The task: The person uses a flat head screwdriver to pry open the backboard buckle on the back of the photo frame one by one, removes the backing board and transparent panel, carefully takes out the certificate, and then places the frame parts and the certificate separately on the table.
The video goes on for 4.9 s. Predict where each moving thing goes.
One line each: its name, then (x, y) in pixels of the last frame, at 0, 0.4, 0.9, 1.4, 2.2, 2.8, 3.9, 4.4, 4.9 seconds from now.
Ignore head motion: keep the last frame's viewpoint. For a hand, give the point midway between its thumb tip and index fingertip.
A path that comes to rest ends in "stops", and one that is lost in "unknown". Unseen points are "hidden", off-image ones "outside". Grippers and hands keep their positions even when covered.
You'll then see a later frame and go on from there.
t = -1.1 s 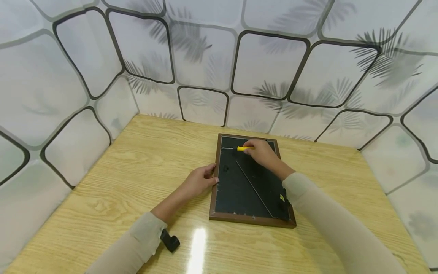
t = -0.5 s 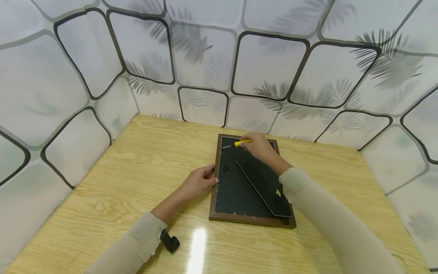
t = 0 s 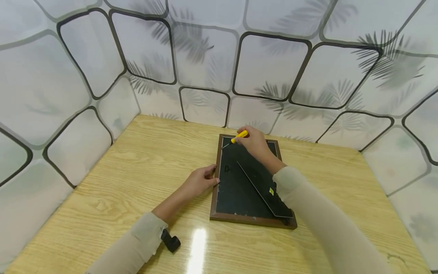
yellow-handled screwdriver: (234, 141) (229, 138) (226, 136) (226, 136) (243, 147) (250, 161) (247, 182) (244, 182) (243, 182)
right hand: (236, 136) (229, 134) (225, 133) (225, 133) (247, 144) (255, 160) (252, 182) (249, 182) (248, 184)

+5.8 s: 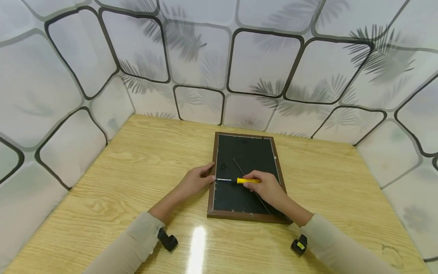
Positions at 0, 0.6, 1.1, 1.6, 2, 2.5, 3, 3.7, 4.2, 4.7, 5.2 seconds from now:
yellow-handled screwdriver: (238, 180) (236, 180) (236, 180) (235, 177) (232, 173) (229, 172) (230, 172) (225, 169) (220, 166) (216, 164) (224, 167)
right hand: (243, 182) (240, 182) (240, 182) (239, 177) (236, 173) (230, 171) (234, 170) (226, 168) (219, 165) (215, 163) (224, 166)

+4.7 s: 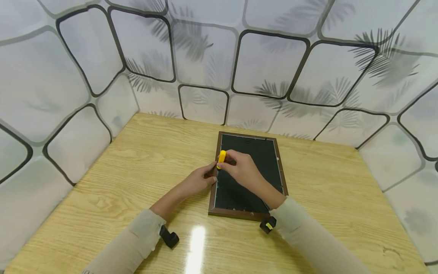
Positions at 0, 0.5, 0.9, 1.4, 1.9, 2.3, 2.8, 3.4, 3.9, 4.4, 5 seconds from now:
yellow-handled screwdriver: (220, 163) (228, 167) (236, 175) (249, 178) (266, 162) (267, 160) (267, 162) (276, 179) (277, 178) (287, 161) (293, 172)
brown wooden photo frame: (250, 175) (250, 175) (250, 175) (250, 175) (250, 175) (251, 175) (252, 176) (257, 181) (257, 182) (256, 182) (259, 185)
left hand: (217, 168) (217, 169) (217, 169) (217, 169) (217, 168) (218, 169) (218, 171) (223, 162) (219, 166) (206, 181) (206, 174)
right hand: (219, 163) (228, 166) (241, 175) (255, 180) (271, 164) (272, 162) (273, 165) (281, 183) (283, 181) (292, 163) (298, 175)

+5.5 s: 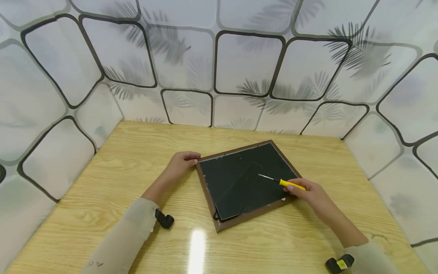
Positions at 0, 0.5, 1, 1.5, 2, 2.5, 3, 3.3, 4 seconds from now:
yellow-handled screwdriver: (281, 183) (280, 186) (279, 159) (278, 159) (280, 167) (280, 172) (262, 167) (241, 168) (229, 168)
left hand: (199, 158) (198, 154) (200, 173) (201, 177) (199, 173) stops
right hand: (287, 185) (284, 188) (283, 162) (283, 161) (284, 170) (285, 175) (266, 169) (246, 169) (235, 169)

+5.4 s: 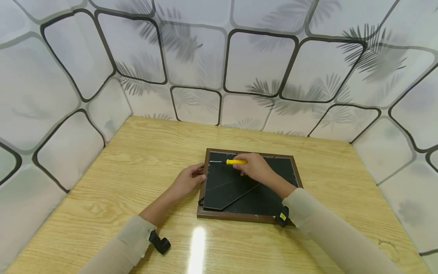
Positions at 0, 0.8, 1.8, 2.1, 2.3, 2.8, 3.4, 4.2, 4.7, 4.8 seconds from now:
yellow-handled screwdriver: (228, 162) (230, 161) (228, 161) (228, 160) (227, 159) (225, 156) (221, 152) (212, 146) (216, 147) (219, 149)
right hand: (232, 164) (234, 163) (232, 163) (232, 160) (231, 159) (228, 155) (222, 150) (209, 146) (215, 146) (218, 147)

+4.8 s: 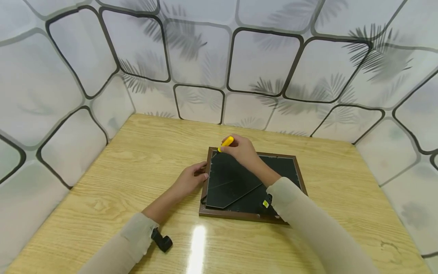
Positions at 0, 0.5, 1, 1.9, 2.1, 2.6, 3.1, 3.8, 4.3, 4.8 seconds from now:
yellow-handled screwdriver: (222, 148) (233, 158) (254, 158) (344, 183) (358, 190) (377, 205) (375, 209) (374, 213) stops
right hand: (221, 146) (236, 156) (258, 159) (348, 185) (363, 193) (382, 206) (378, 211) (377, 212) (335, 191) (277, 178)

